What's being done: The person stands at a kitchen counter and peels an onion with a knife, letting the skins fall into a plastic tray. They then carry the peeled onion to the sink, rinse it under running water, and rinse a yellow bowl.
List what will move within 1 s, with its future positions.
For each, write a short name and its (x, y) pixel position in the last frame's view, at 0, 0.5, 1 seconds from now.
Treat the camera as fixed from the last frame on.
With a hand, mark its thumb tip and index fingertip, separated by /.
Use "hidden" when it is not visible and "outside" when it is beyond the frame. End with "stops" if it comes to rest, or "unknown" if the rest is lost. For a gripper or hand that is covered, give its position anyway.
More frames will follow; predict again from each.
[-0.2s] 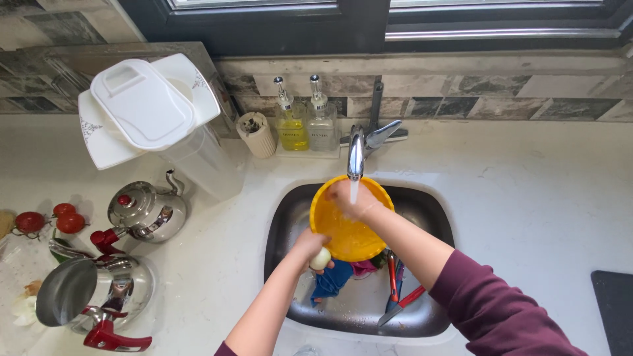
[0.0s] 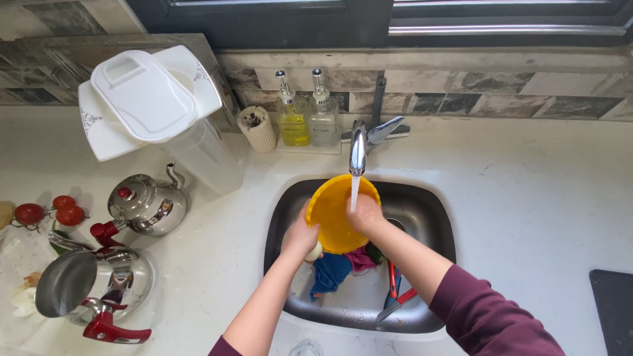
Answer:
yellow plastic bowl: (342, 214) (315, 197) (341, 220)
left hand: (318, 225)/(312, 206) (284, 216)/(282, 180) (311, 222)/(312, 231)
right hand: (350, 211)/(350, 211) (351, 225)/(341, 220) (387, 204)/(387, 199)

